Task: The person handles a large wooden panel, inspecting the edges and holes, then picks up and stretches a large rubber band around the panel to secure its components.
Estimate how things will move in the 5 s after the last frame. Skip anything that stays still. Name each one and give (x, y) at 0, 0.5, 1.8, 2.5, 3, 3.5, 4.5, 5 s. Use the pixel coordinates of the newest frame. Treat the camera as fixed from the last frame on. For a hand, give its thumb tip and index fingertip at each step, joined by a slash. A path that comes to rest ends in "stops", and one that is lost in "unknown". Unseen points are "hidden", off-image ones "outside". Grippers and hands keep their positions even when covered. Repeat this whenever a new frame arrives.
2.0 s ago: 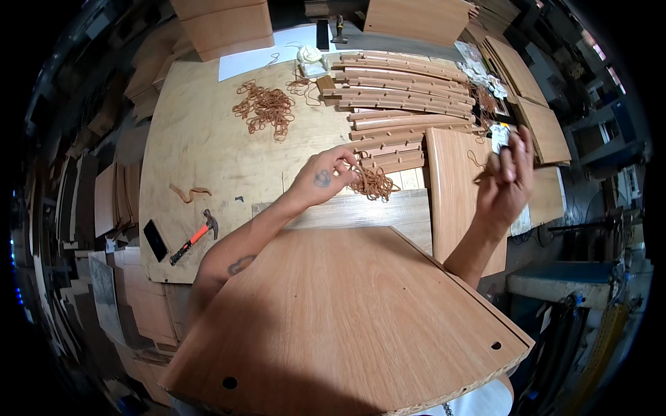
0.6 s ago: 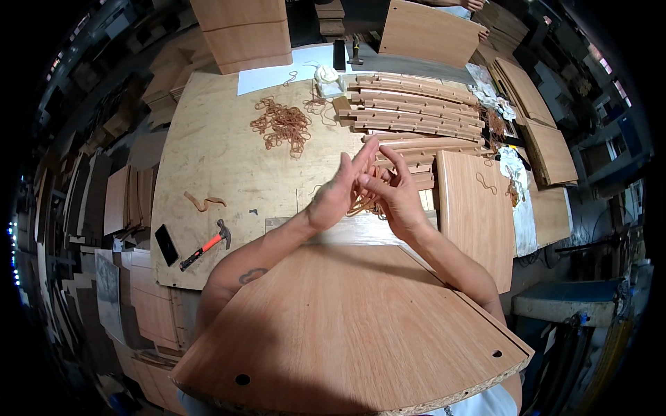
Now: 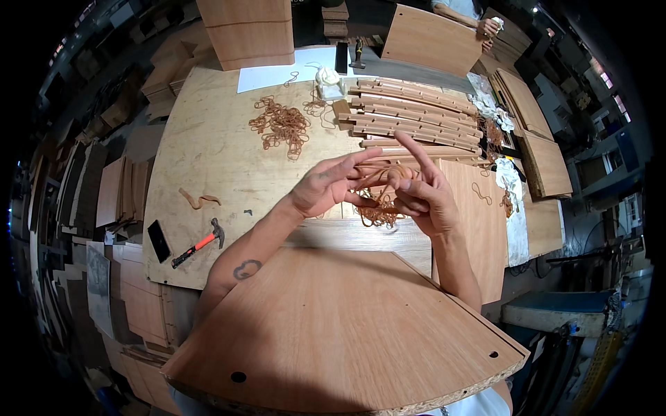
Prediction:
large wooden panel: (347, 330) (347, 330) (347, 330) (325, 259) (323, 259) (323, 259) (374, 236) (364, 231)
bunch of brown rubber bands: (377, 185) (381, 190) (268, 232) (289, 164) (312, 185) (300, 187) (408, 206) (377, 236)
left hand: (349, 160)/(378, 152) (374, 210)/(381, 141) (141, 326)/(144, 293) (229, 292)/(143, 236) (180, 307)/(137, 203) (276, 249)/(222, 221) (201, 206)/(207, 195) (201, 195)/(191, 180)
right hand: (404, 185)/(401, 138) (407, 201)/(390, 152) (366, 354)/(295, 334) (363, 322)/(315, 322) (362, 297)/(302, 296) (381, 288)/(315, 273) (548, 226)/(560, 202) (540, 244)/(548, 212)

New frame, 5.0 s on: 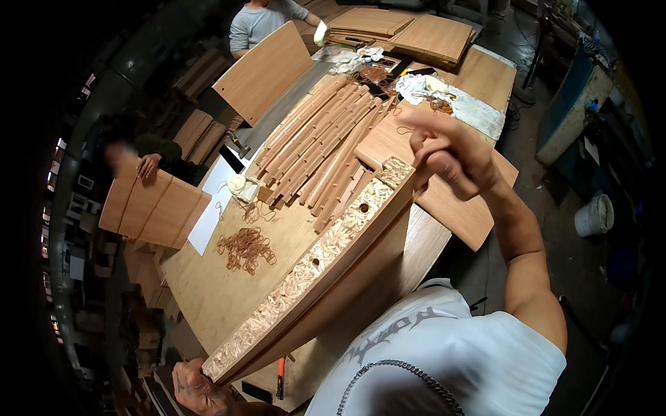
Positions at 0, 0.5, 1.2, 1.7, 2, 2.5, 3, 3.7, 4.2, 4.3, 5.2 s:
large wooden panel: (328, 286) (296, 273) (284, 287) (286, 287) (288, 292) (295, 298) (302, 296) (302, 304) (311, 308) (313, 310) (318, 331)
bunch of brown rubber bands: (328, 289) (271, 264) (271, 264) (257, 273) (272, 297) (272, 320) (279, 329) (278, 389) stops
left hand: (206, 368)/(198, 364) (161, 341)/(174, 329) (196, 342)/(192, 318) (207, 351)/(201, 329) (232, 367)/(214, 347) (234, 371)/(211, 350) (254, 376)/(236, 353) (233, 383)/(202, 373) (247, 389)/(212, 383) (250, 389)/(214, 385) (243, 407)/(213, 390)
right hand: (437, 161)/(410, 126) (453, 118)/(414, 90) (251, 216)/(226, 190) (254, 256)/(241, 203) (271, 274)/(254, 212) (286, 288)/(260, 226) (298, 300)/(269, 229) (297, 314)/(275, 236) (311, 336)/(294, 254) (314, 339)/(296, 261) (321, 346)/(294, 266)

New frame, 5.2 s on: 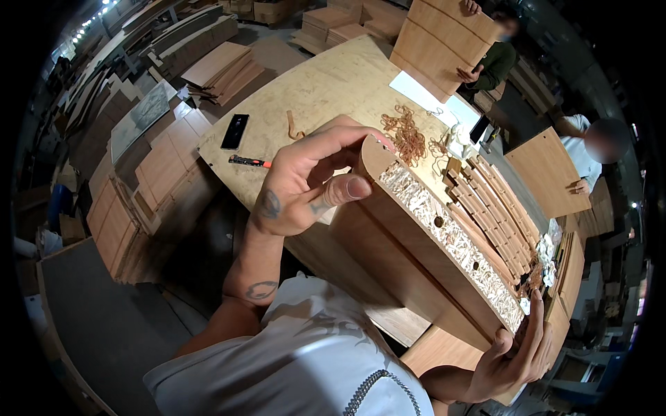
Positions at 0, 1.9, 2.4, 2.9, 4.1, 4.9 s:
large wooden panel: (411, 265) (415, 251) (370, 237) (395, 261) (450, 272) (425, 253)
left hand: (372, 195)/(387, 140) (394, 198)/(388, 153) (397, 205)/(399, 149) (397, 238)/(391, 151) (368, 214)/(357, 149) (386, 189)/(381, 142)

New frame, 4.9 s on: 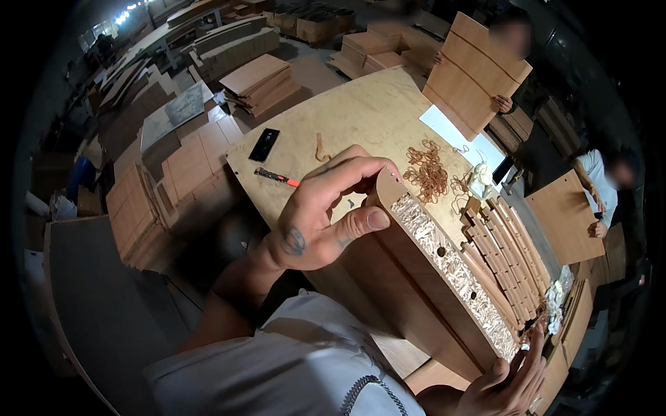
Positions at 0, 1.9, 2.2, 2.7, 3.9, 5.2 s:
large wooden panel: (421, 286) (464, 299) (479, 309) (493, 332) (385, 325) (351, 315)
bunch of brown rubber bands: hidden hidden hidden hidden (434, 307) (472, 335)
right hand: (516, 358)/(544, 328) (497, 347)/(545, 323) (495, 338)/(544, 319) (497, 341)/(536, 329) (433, 317)/(439, 312) (472, 348)/(474, 340)

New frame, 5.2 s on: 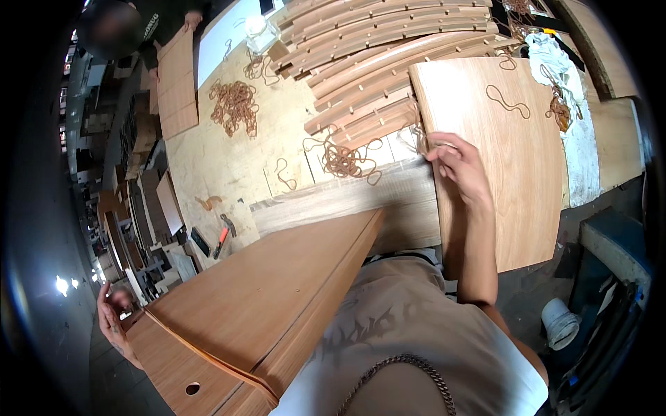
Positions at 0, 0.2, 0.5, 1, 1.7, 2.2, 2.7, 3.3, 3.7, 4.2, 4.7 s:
large wooden panel: (260, 307) (258, 300) (251, 291) (255, 299) (231, 283) (246, 290) (250, 302) (256, 305) (251, 298) (253, 289) (255, 303)
bunch of brown rubber bands: (418, 142) (429, 153) (457, 169) (454, 173) (421, 162) (483, 170) (483, 190) (455, 166) (414, 139) (446, 150) (447, 167)
left hand: (102, 305)/(107, 281) (100, 304)/(104, 279) (96, 296)/(96, 272) (94, 296)/(94, 271) (101, 290)/(104, 268) (98, 293)/(100, 269) (101, 306)/(100, 281) (98, 302)/(98, 277) (95, 294)/(97, 268) (94, 288)/(95, 263) (96, 297)/(95, 272)
right hand: (441, 151)/(433, 138) (462, 163)/(455, 144) (468, 166)/(463, 148) (447, 156)/(445, 149) (442, 158)/(449, 126) (506, 156)/(496, 122) (527, 185)/(502, 188) (431, 156)/(437, 141) (402, 152)/(409, 136) (464, 138)/(457, 117) (478, 139)/(469, 114)

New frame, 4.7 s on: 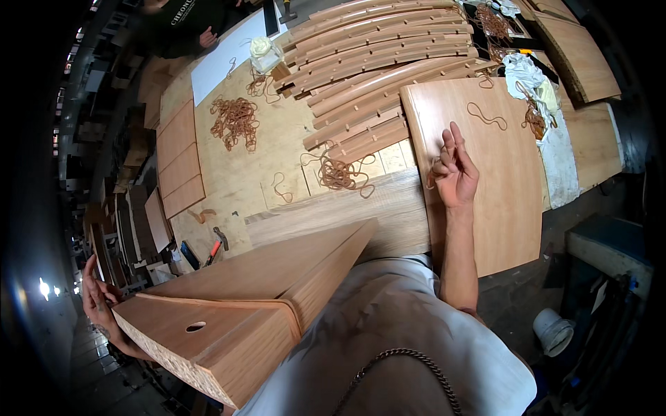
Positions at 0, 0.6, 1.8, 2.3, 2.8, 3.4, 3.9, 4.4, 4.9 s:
large wooden panel: (255, 302) (247, 290) (167, 308) (161, 303) (158, 322) (156, 322) (147, 342) stops
bunch of brown rubber bands: (435, 173) (400, 157) (125, 161) (106, 232) (97, 242) (109, 268) (126, 277) (150, 261) (170, 268)
left hand: (87, 279)/(88, 255) (88, 270)/(92, 249) (108, 273)/(110, 251) (93, 250)/(102, 230) (79, 240)/(91, 205) (83, 268)/(122, 271) (153, 279)/(162, 269) (204, 262)/(204, 232) (216, 247)/(217, 238)
right hand: (461, 147)/(452, 126) (375, 155)/(382, 147) (86, 158)/(94, 132) (94, 241)/(89, 220) (98, 261)/(91, 250) (98, 259)/(94, 246) (96, 284)/(95, 283) (99, 288)/(95, 294) (113, 297)/(107, 308)

